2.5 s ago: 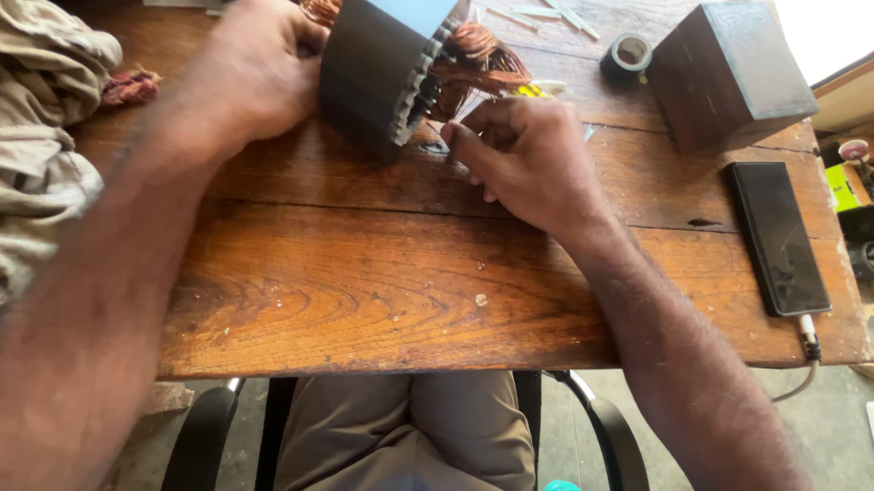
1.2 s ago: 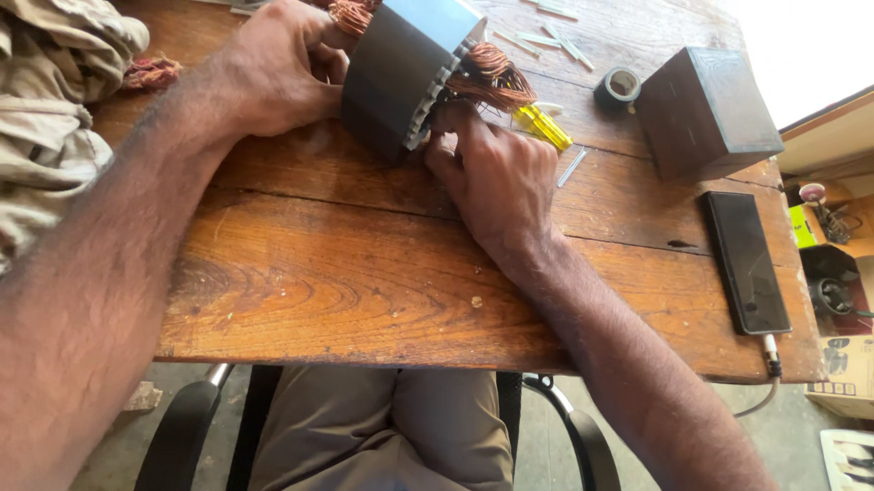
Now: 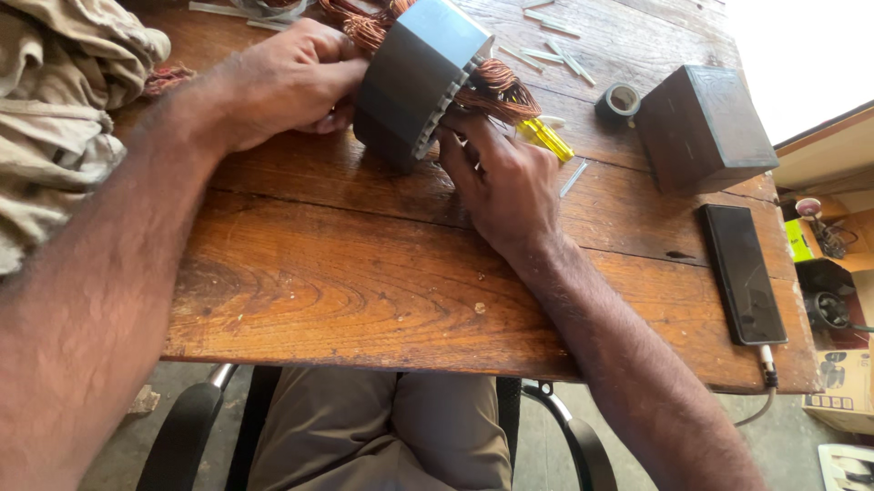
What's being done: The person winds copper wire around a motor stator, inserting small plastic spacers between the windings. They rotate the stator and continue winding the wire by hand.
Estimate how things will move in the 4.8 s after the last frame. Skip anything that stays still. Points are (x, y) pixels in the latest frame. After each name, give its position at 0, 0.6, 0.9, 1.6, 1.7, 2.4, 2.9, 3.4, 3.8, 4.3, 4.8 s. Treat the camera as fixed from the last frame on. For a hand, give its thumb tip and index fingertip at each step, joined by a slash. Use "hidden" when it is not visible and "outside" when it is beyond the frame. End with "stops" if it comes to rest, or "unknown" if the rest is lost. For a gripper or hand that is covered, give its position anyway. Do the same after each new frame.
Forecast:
left hand: (373, 71)/(367, 111) (379, 52)/(379, 94) (368, 55)/(354, 101) (337, 93)/(336, 85) (337, 94)/(333, 83) (331, 71)/(325, 59) (316, 42)/(321, 33) (323, 53)/(324, 43) (313, 48)/(314, 37) (343, 78)/(338, 76) (354, 92)/(360, 96)
right hand: (446, 135)/(451, 125) (443, 146)/(466, 151) (446, 144)/(472, 149) (440, 143)/(462, 137) (440, 143)/(466, 143) (507, 140)/(515, 143) (451, 395)/(450, 374) (423, 436)/(420, 404) (463, 425)/(452, 392) (552, 141)/(542, 149) (450, 166)/(458, 163)

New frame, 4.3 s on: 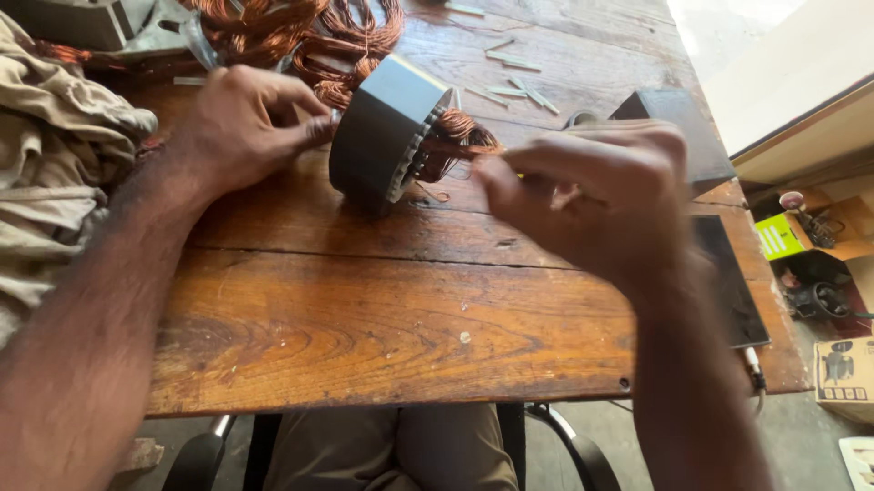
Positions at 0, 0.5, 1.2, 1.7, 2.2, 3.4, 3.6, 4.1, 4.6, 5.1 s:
left hand: (323, 125)/(319, 123) (335, 138)/(341, 140) (322, 91)/(309, 91) (342, 149)/(322, 143) (343, 139)/(338, 133) (320, 146)/(324, 140) (319, 143)/(316, 147) (317, 153)/(315, 153) (322, 138)/(315, 144) (323, 150)/(316, 149)
right hand: (518, 174)/(512, 179) (430, 199)/(438, 195) (444, 180)/(442, 174) (418, 190)/(418, 181) (424, 183)/(432, 177) (420, 207)/(421, 183) (418, 202)/(420, 176) (409, 194)/(432, 175) (400, 197)/(437, 172) (420, 199)/(436, 170)

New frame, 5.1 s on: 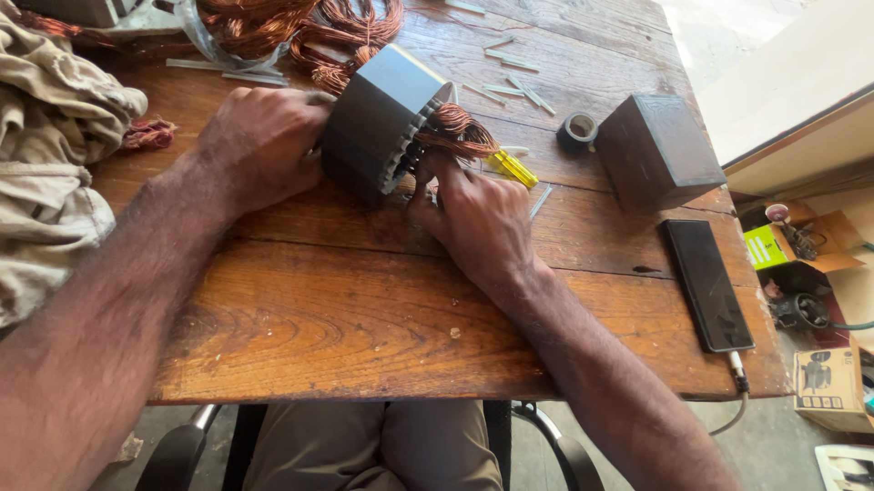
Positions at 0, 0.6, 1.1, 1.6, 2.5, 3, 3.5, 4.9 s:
left hand: (318, 143)/(310, 141) (345, 128)/(334, 135) (323, 91)/(344, 142) (342, 86)/(382, 85) (351, 98)/(327, 166) (342, 98)/(292, 161) (323, 100)/(352, 137) (315, 100)/(290, 142)
right hand: (414, 196)/(431, 167) (418, 189)/(432, 175) (415, 180)/(425, 169) (412, 178)/(424, 180) (424, 176)/(452, 187) (431, 168)/(461, 176) (425, 176)/(427, 167) (419, 168)/(452, 177)

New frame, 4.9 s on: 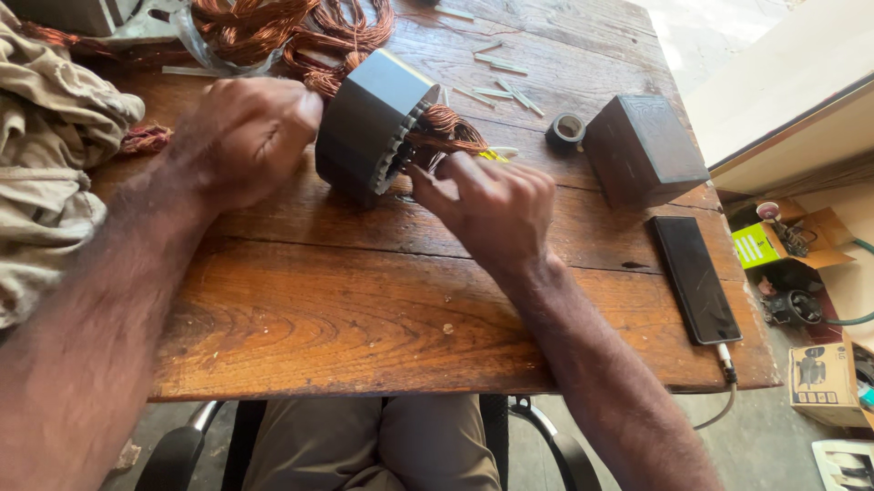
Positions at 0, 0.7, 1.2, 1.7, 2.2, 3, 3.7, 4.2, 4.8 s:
left hand: (308, 104)/(285, 146) (331, 118)/(308, 101) (331, 110)/(311, 104) (337, 92)/(332, 74) (339, 106)/(312, 67) (330, 125)/(326, 130) (342, 133)/(325, 135) (353, 144)/(356, 128) (342, 138)/(335, 146)
right hand: (411, 170)/(444, 178) (434, 164)/(466, 174) (446, 159)/(467, 164) (448, 160)/(468, 174) (468, 160)/(479, 166) (419, 197)/(422, 182) (417, 195)/(420, 175) (422, 191)/(412, 157) (412, 191)/(423, 181)

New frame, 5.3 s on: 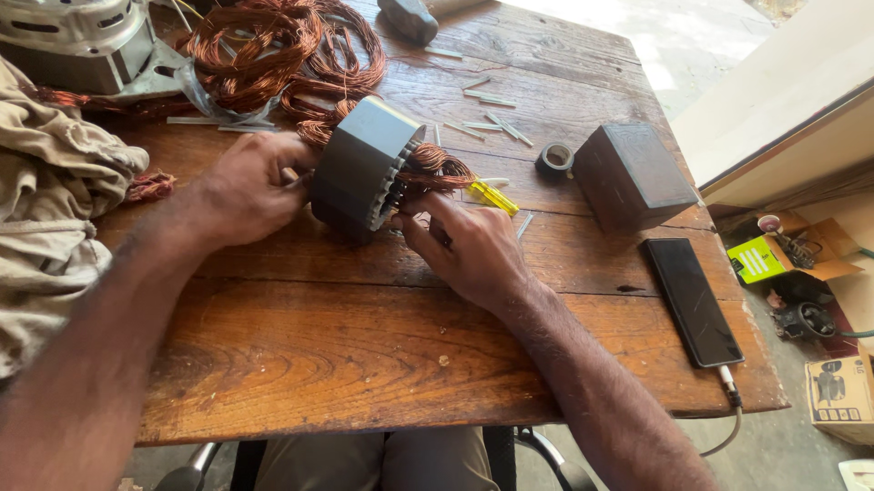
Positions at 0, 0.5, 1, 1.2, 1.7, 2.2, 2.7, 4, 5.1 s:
left hand: (319, 187)/(322, 190) (316, 171)/(319, 166) (329, 181)/(317, 165) (330, 175)/(311, 164) (329, 146)/(294, 125) (345, 162)/(349, 103) (344, 138)/(350, 105) (336, 174)/(323, 166) (307, 171)/(310, 174)
right hand: (405, 227)/(411, 212) (408, 215)/(434, 220) (423, 217)/(452, 222) (432, 212)/(455, 226) (436, 204)/(455, 200) (438, 196)/(449, 139) (436, 195)/(449, 145) (396, 241)/(407, 234) (410, 219)/(419, 213)

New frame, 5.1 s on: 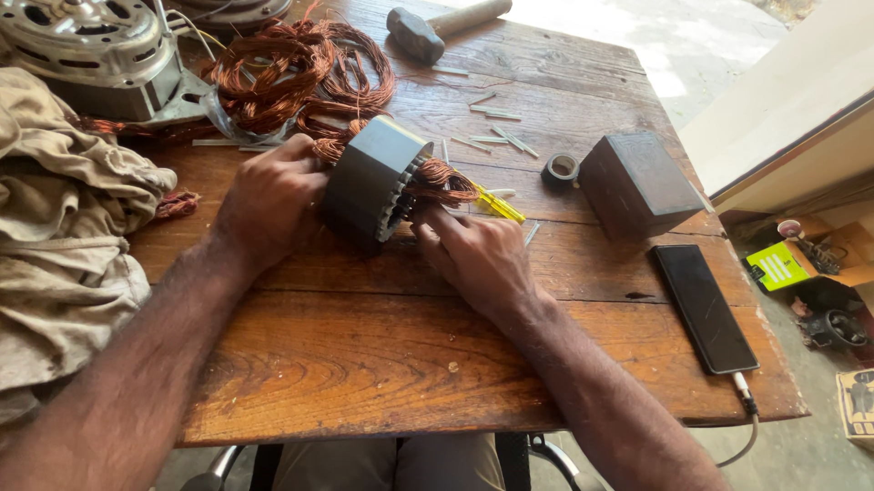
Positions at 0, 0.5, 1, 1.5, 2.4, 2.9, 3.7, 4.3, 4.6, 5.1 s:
left hand: (321, 187)/(323, 190) (310, 207)/(308, 194) (299, 182)/(300, 188) (304, 182)/(301, 191) (341, 187)/(348, 182) (333, 171)/(315, 177) (342, 177)/(313, 177) (349, 146)/(318, 118) (355, 158)/(331, 130) (341, 146)/(340, 136)
right hand: (420, 230)/(429, 224) (418, 230)/(421, 221) (421, 233)/(425, 223) (420, 234)/(422, 220) (400, 239)/(394, 203) (407, 234)/(417, 228) (434, 233)/(452, 232) (451, 199)/(471, 202) (442, 207)/(475, 175) (413, 207)/(394, 187)

